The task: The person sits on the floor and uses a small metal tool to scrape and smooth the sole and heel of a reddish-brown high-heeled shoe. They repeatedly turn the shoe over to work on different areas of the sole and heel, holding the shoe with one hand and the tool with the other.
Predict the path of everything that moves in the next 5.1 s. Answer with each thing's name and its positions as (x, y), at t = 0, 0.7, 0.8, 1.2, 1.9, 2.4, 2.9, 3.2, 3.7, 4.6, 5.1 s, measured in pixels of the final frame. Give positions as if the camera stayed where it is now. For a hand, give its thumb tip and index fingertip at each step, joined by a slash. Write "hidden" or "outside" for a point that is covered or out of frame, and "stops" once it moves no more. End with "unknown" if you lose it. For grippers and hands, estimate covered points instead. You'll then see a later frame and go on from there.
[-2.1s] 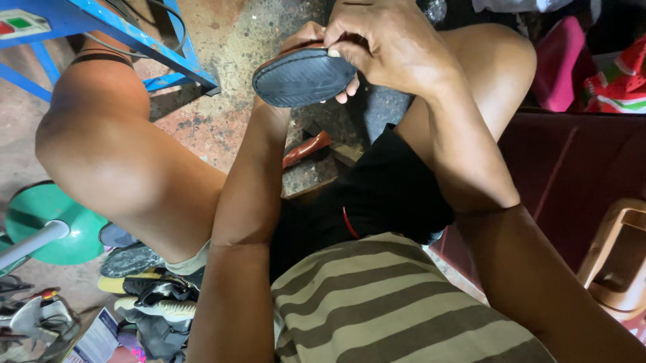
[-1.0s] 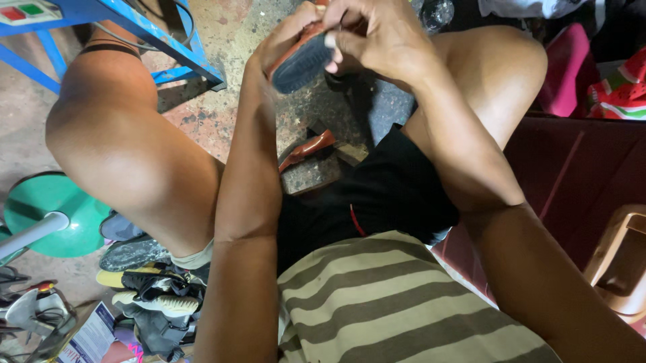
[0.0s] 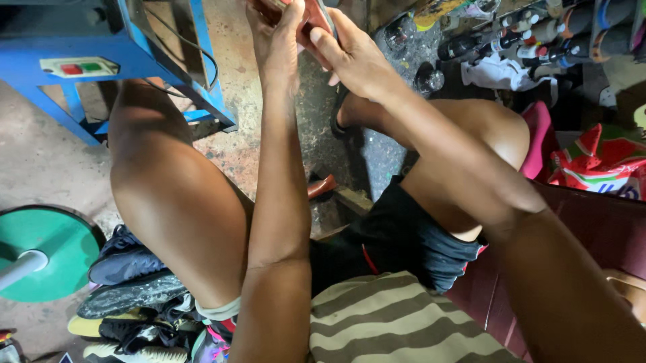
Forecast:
reddish-brown high-heeled shoe with black sole: (307, 24) outside outside outside outside outside outside outside outside (304, 22) outside
left hand: (295, 0)/outside outside outside outside outside outside outside outside outside outside outside
right hand: (318, 30)/(309, 14) outside/(309, 2) outside/(308, 0) outside/(309, 0) outside outside outside/(315, 0) outside (321, 6)/outside (300, 53)/(325, 11) outside

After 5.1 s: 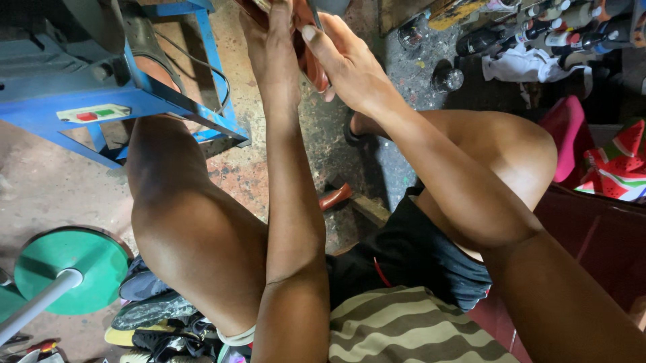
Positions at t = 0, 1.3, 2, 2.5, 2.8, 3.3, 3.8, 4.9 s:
reddish-brown high-heeled shoe with black sole: (305, 28) (311, 31) (312, 36) (313, 35) (309, 31) (312, 32) (313, 39) (312, 38)
left hand: outside outside outside outside outside/(289, 10) outside/(295, 9) outside/(302, 11) outside/(295, 14)
right hand: (307, 31)/(298, 21) (313, 14)/(300, 11) (316, 21)/(303, 16) (318, 27)/outside (317, 45)/(315, 13) (317, 28)/(309, 3) (318, 20)/(312, 22) (318, 18)/(307, 23)

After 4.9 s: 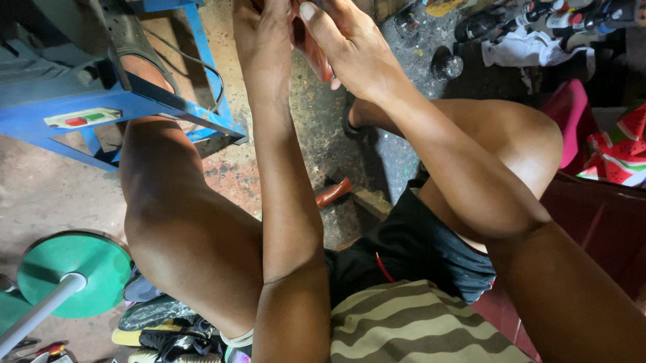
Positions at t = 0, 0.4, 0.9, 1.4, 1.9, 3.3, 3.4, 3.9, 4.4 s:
reddish-brown high-heeled shoe with black sole: (305, 30) (310, 31) (313, 34) (308, 64) (346, 103) (379, 136) (378, 134) (367, 126) (342, 84)
left hand: outside/(287, 6) outside/(295, 11) outside (286, 26)/(319, 24) (338, 54)/(374, 78) (397, 86)/(417, 84) (407, 93)/(422, 81) (372, 67)/(405, 102) (327, 59)/(334, 55)
right hand: (309, 8)/(299, 14) (318, 13)/outside (323, 20)/(311, 5) (327, 64)/(323, 49) (391, 82)/(379, 61) (419, 124)/(420, 115) (419, 118)/(416, 111) (418, 106)/(404, 102) (364, 77)/(360, 71)

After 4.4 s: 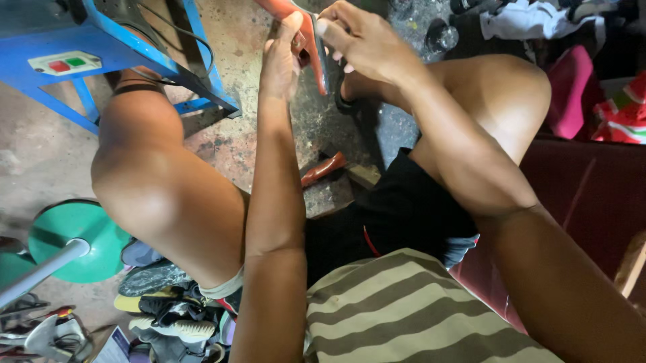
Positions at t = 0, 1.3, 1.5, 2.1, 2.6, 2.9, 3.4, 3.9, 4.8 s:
reddish-brown high-heeled shoe with black sole: (308, 40) outside outside outside outside outside outside outside outside
left hand: (293, 17)/(304, 15) outside outside outside outside outside outside outside outside
right hand: (321, 26)/(322, 24) outside outside outside outside outside outside outside (279, 3)/outside

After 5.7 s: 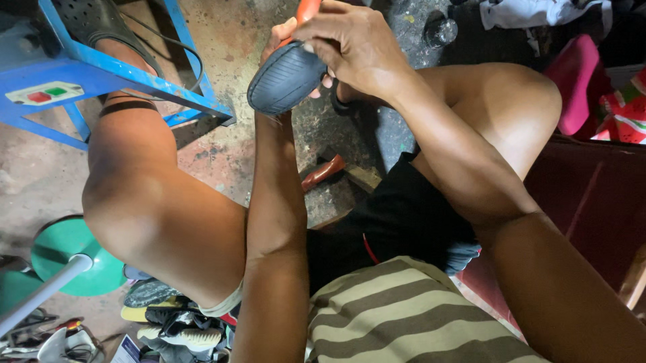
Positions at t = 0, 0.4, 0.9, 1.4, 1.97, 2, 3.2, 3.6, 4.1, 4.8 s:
reddish-brown high-heeled shoe with black sole: (290, 75) (296, 87) (300, 90) (292, 81) (275, 31) (273, 30) outside stops
left hand: (282, 19)/(326, 40) (295, 32)/(336, 69) (308, 38)/(338, 68) (284, 25)/(328, 57) (252, 2)/outside outside outside outside outside outside
right hand: (305, 46)/(294, 30) (315, 54)/(314, 53) (331, 45)/(329, 49) (311, 53)/(303, 53) (278, 26)/(279, 13) (275, 24)/(275, 12) outside outside stops

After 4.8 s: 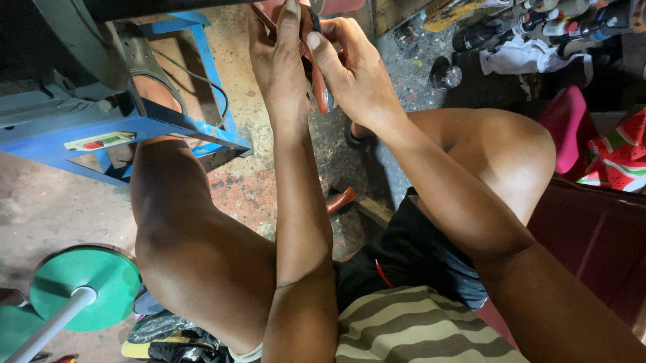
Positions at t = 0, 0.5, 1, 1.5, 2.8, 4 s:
reddish-brown high-heeled shoe with black sole: (308, 42) (310, 39) (314, 40) (313, 43) (333, 127) (327, 138)
left hand: (288, 5)/outside (291, 7)/outside (296, 7)/outside (292, 15)/(292, 5) (337, 81)/(368, 105) (328, 89)/(359, 108)
right hand: (313, 37)/(314, 31) (317, 34)/(317, 30) (323, 36)/(322, 30) (321, 51)/(323, 38) (361, 99)/(359, 97) (346, 124)/(334, 122)

